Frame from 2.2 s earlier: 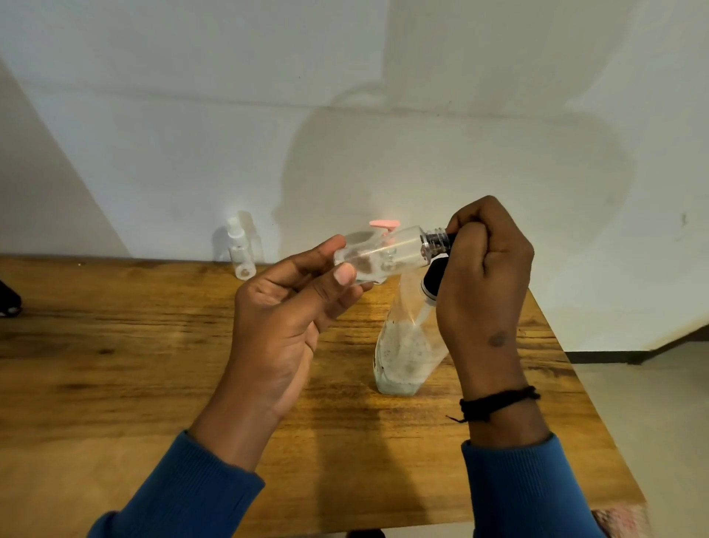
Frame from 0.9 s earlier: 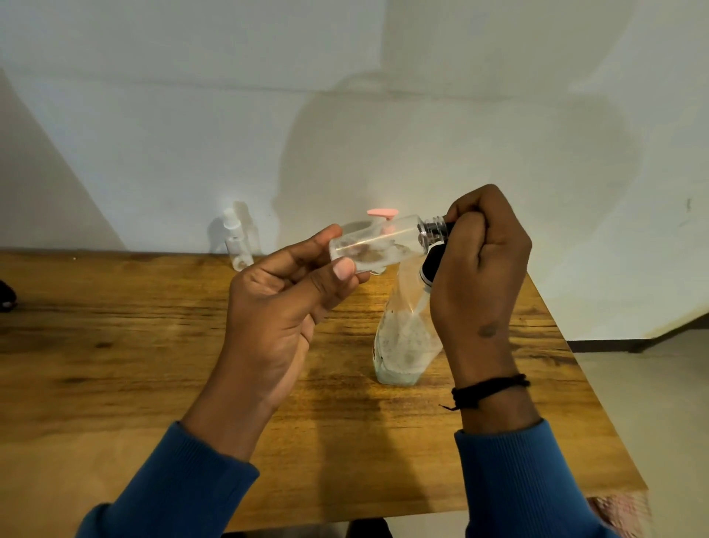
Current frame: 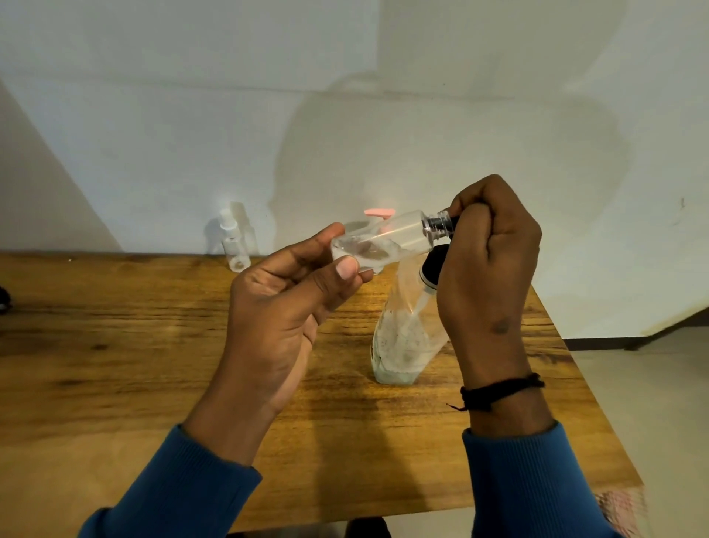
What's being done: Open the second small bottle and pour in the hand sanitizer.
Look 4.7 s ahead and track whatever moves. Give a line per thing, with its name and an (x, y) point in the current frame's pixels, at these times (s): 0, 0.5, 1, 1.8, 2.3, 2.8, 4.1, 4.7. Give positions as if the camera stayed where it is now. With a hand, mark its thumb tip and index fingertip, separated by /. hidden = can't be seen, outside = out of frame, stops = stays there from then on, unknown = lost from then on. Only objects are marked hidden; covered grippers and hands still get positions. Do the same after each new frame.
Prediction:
right hand: (477, 211)/(451, 221) (466, 221)/(444, 229) (475, 212)/(450, 222) (470, 215)/(446, 225) (472, 212)/(448, 224) (467, 217)/(444, 226) stops

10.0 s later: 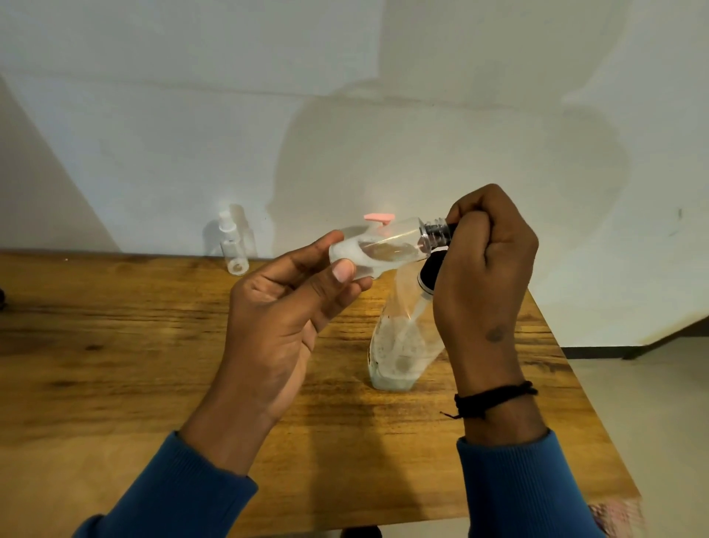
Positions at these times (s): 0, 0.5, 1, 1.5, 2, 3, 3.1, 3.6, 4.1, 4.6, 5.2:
right hand: (471, 221)/(447, 228) (466, 226)/(442, 233) (468, 223)/(443, 231) (470, 219)/(444, 230) (466, 224)/(442, 232) (461, 227)/(437, 236) (468, 225)/(442, 234) (463, 225)/(438, 234) (470, 222)/(444, 232) (460, 226)/(436, 237) (460, 226)/(436, 233)

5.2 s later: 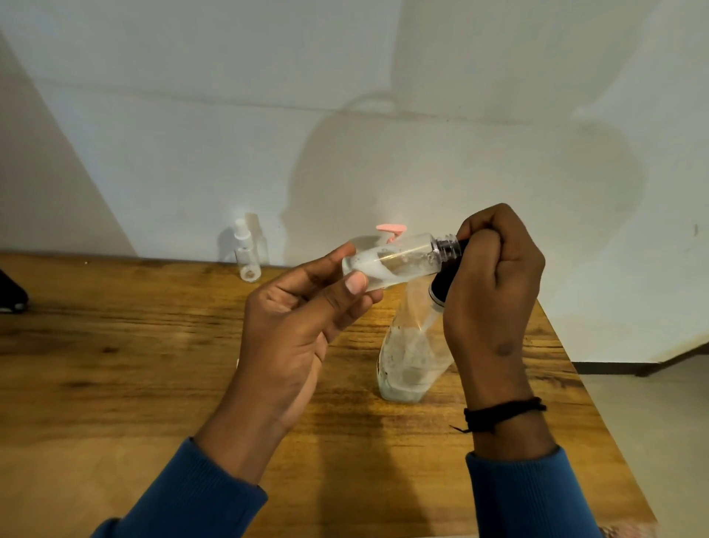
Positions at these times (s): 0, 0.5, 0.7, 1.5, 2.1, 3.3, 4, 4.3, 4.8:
small clear plastic bottle: (400, 261) (403, 259) (403, 259) (398, 262) (403, 259) (411, 258) stops
left hand: (357, 283)/(354, 246) (360, 282)/(357, 246) (359, 284)/(360, 247) (354, 284)/(354, 249) (358, 281)/(355, 247) (367, 279)/(368, 246) (372, 274)/(372, 247) (371, 276)/(370, 248) (367, 277)/(367, 247)
right hand: (480, 238)/(456, 245) (485, 236)/(459, 244) (486, 236)/(461, 242) (478, 237)/(454, 245) (486, 236)/(459, 242) (497, 230)/(469, 238) stops

